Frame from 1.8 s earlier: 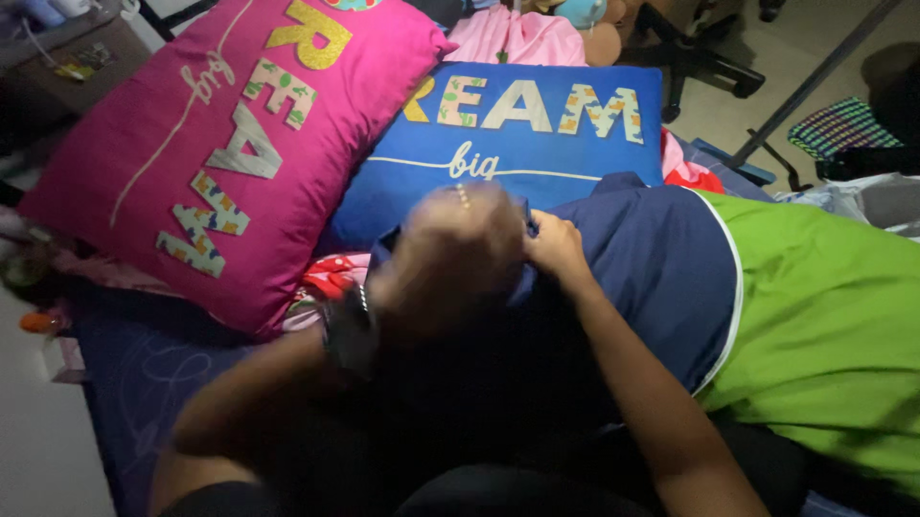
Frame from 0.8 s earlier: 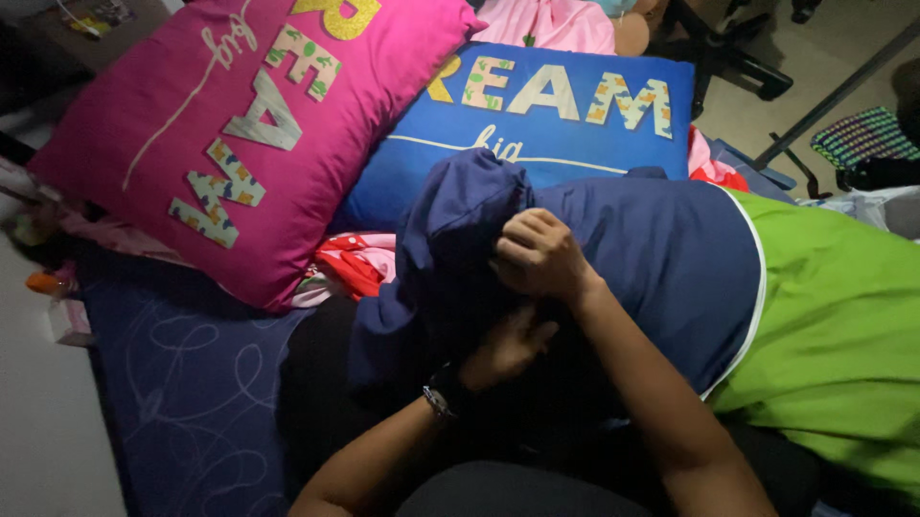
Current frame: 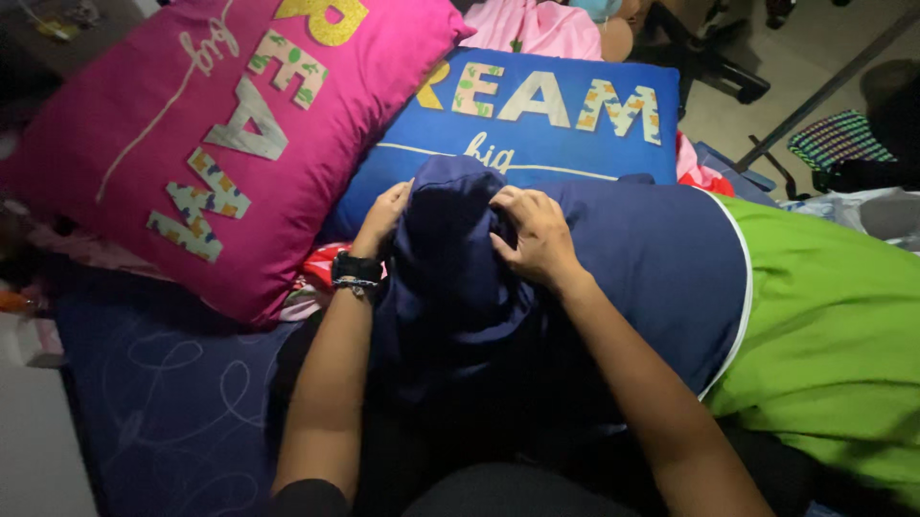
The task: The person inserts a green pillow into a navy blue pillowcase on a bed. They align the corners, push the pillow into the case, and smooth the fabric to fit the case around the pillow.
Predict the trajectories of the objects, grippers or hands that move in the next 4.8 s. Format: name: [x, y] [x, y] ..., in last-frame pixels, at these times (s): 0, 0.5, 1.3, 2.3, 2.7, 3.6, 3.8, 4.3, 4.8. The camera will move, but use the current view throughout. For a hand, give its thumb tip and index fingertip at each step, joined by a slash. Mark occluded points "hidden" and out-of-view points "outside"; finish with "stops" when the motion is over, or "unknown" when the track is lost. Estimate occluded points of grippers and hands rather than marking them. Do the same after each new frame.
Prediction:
navy blue pillowcase: [553, 302] [559, 298] [554, 297] [541, 294] [555, 279] [584, 224] [567, 226] [563, 247] [560, 263]
green pillow: [827, 337] [824, 334] [804, 330] [830, 325] [838, 326] [871, 379] [865, 373] [835, 453] [759, 442]
left hand: [412, 183]/[421, 184] [410, 200]/[428, 192] [411, 272]/[407, 242] [499, 387]/[458, 300] [476, 329]/[489, 283] [512, 202]/[525, 178] [495, 239]/[508, 203] [520, 203]/[537, 186] [536, 229]/[536, 226]
right hand: [493, 236]/[495, 203] [515, 225]/[510, 219] [490, 235]/[467, 216] [619, 196]/[637, 175] [653, 206]/[692, 230] [680, 428]/[729, 353] [725, 368]/[728, 342] [715, 474]/[693, 415] [502, 210]/[498, 197]

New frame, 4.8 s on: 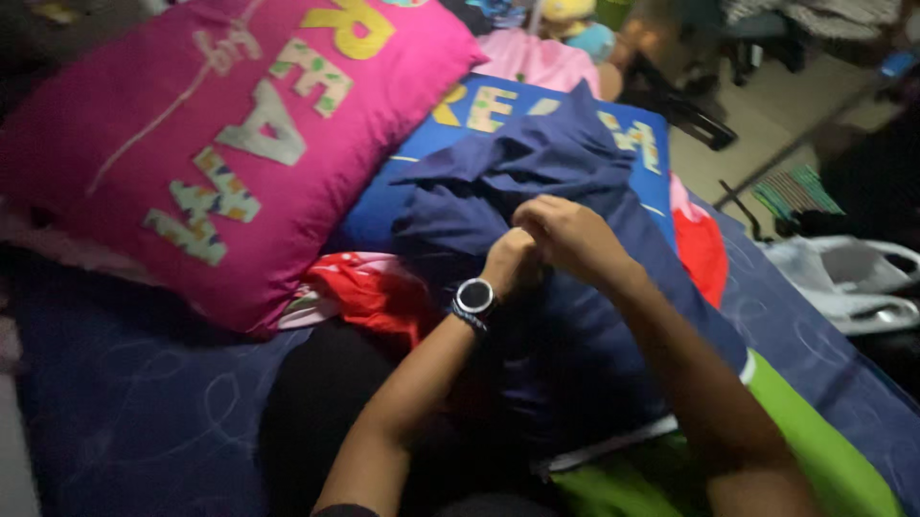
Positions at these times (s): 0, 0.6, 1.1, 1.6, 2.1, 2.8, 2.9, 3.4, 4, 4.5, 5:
navy blue pillowcase: [575, 287] [563, 269] [554, 260] stops
green pillow: [769, 452] [738, 392] [723, 378] [736, 380] [727, 379] [734, 382] stops
left hand: [546, 255]/[546, 252] [395, 246]/[394, 234] [404, 247]/[400, 220] [423, 240]/[427, 236] [427, 250]/[419, 240] [428, 245]/[427, 234] [428, 247]/[428, 240] [376, 241]/[388, 246] [415, 254]/[410, 230] [410, 252]/[403, 244] [390, 259]/[400, 250]
right hand: [528, 235]/[524, 222] [416, 240]/[426, 208] [395, 265]/[394, 261] [434, 239]/[444, 213] [414, 275]/[416, 268] [431, 274]/[432, 276] [432, 280]/[440, 281] [425, 240]/[429, 230] [436, 272]/[433, 266] [442, 286]/[431, 279] [420, 260]/[416, 245]

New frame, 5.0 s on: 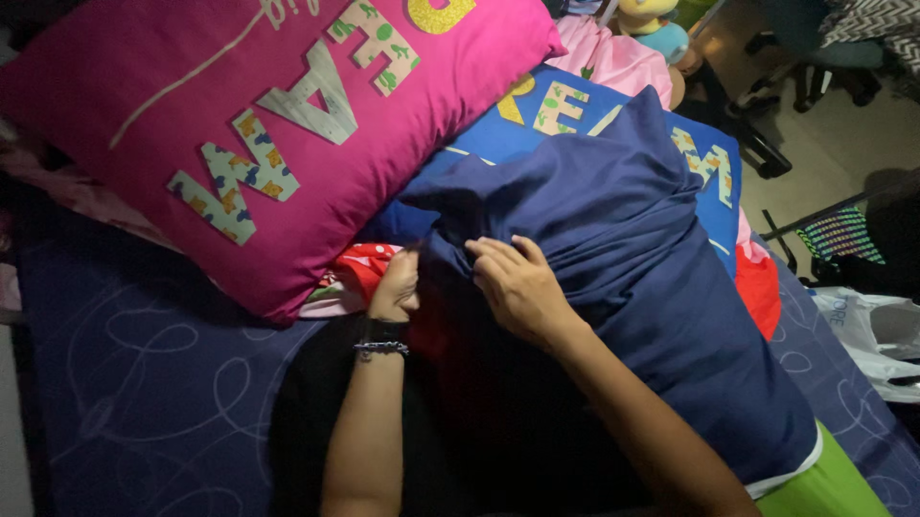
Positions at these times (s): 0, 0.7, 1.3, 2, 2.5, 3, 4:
green pillow: [824, 484] [816, 484] [810, 480] [816, 486] [824, 498] [822, 507] [837, 512]
left hand: [428, 257]/[439, 248] [449, 279]/[460, 261] [478, 302]/[478, 277] [479, 302]/[476, 275] [453, 266]/[467, 260] [461, 251]/[475, 247] [484, 242]/[494, 239]
right hand: [476, 280]/[475, 263] [429, 251]/[434, 215] [450, 319]/[451, 305] [525, 314]/[524, 321] [495, 351]/[482, 331] [505, 353]/[487, 322] [505, 340]/[505, 306]

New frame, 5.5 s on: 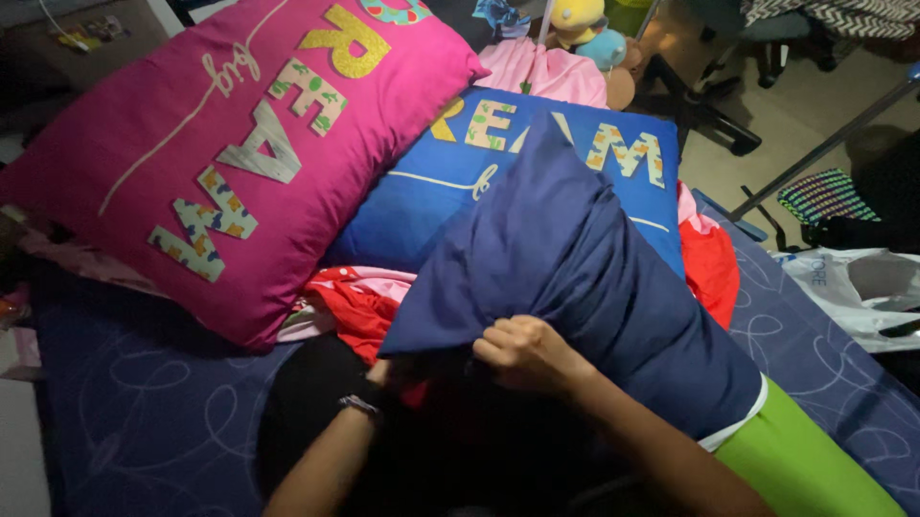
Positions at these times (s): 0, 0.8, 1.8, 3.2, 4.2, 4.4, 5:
navy blue pillowcase: [575, 294] [603, 296] [606, 298] [573, 290] [550, 325] [553, 330] [531, 339]
green pillow: [791, 460] [770, 476] [775, 473] hidden [781, 420] [785, 430] [775, 450]
left hand: [438, 337]/[451, 328] [497, 244]/[488, 223] [483, 269]/[480, 252] [511, 281]/[485, 238] [536, 178]/[539, 169] [568, 190]/[552, 182] [503, 191]/[495, 200]
right hand: [491, 363]/[494, 357] [519, 282]/[536, 222] [514, 207]/[515, 216] [634, 186]/[631, 172] [613, 223]/[605, 233] [613, 226]/[605, 234] [592, 266]/[571, 264]

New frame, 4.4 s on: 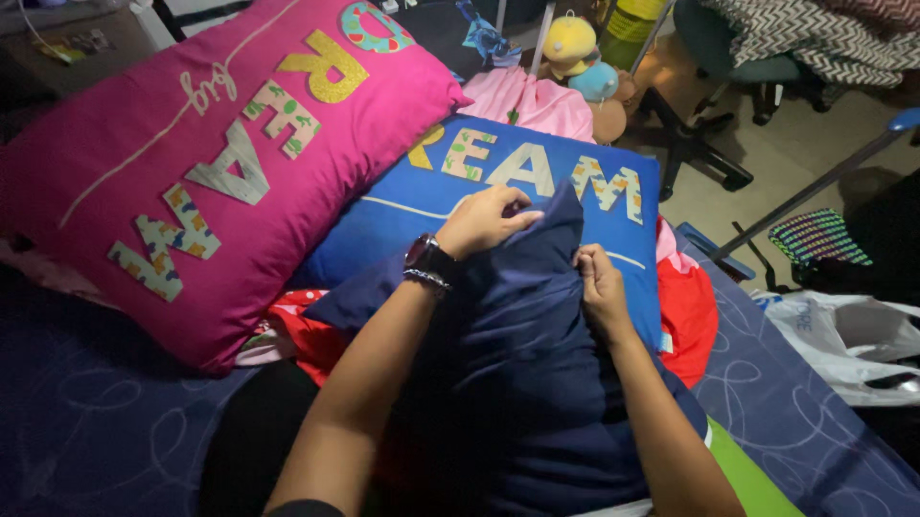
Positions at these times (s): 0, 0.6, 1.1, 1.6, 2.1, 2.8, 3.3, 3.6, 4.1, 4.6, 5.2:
navy blue pillowcase: [517, 359] [501, 365] [504, 364] [498, 371] [501, 365] [510, 360] [507, 361] [510, 369] [502, 362] stops
green pillow: [747, 481] [744, 497] [750, 497] [734, 489] [734, 484] [740, 488] [735, 490] [735, 489] [732, 496] [717, 503] [711, 510]
left hand: [535, 216]/[522, 207] [479, 212]/[472, 220] [490, 217]/[494, 219] [527, 223]/[531, 220] [548, 240]/[531, 230] [529, 188]/[519, 185] [540, 226]/[531, 223] [559, 230]/[528, 225] [503, 190]/[497, 211] [459, 178]/[470, 192] [449, 176]/[458, 200]
right hand: [583, 254]/[576, 262] [563, 293]/[545, 288] [560, 290]/[555, 275] [584, 275]/[575, 284] [581, 263]/[557, 257] [570, 270]/[573, 294] [571, 269]/[574, 294] [569, 271]/[568, 295] [569, 258]/[568, 286] [570, 305]/[576, 296] [562, 300]/[569, 293]

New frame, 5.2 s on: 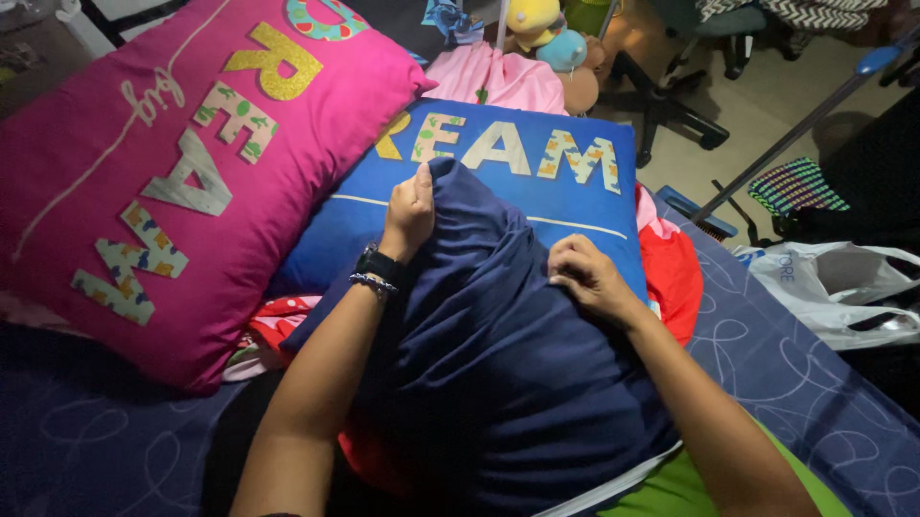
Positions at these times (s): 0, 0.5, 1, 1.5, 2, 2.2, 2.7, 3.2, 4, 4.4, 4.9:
navy blue pillowcase: [496, 345] [485, 345] [491, 332] [501, 335] [500, 334] [501, 333] [499, 346] [498, 338] [507, 338] [566, 208] [591, 221]
green pillow: [712, 474] [703, 466] [726, 484] [721, 472] [718, 468] [720, 468] [724, 471] [712, 486] outside [658, 480] [658, 429]
left hand: [423, 166]/[435, 189] [428, 165]/[439, 183] [395, 120]/[406, 139] [427, 144]/[431, 161] [500, 166]/[460, 162] [522, 171]/[468, 158] [490, 166]/[461, 162] [511, 307]/[506, 269] [485, 293]/[486, 301] [685, 94]/[679, 93] [545, 225]/[538, 190]
right hand: [549, 281]/[555, 274] [559, 269]/[548, 268] [592, 399]/[624, 388] [587, 338]/[591, 310] [569, 271]/[572, 268] [569, 264]/[566, 269] [555, 386]/[591, 374] [583, 363]/[582, 324] [613, 336]/[613, 315] [711, 224]/[707, 224] [727, 270]/[743, 256]

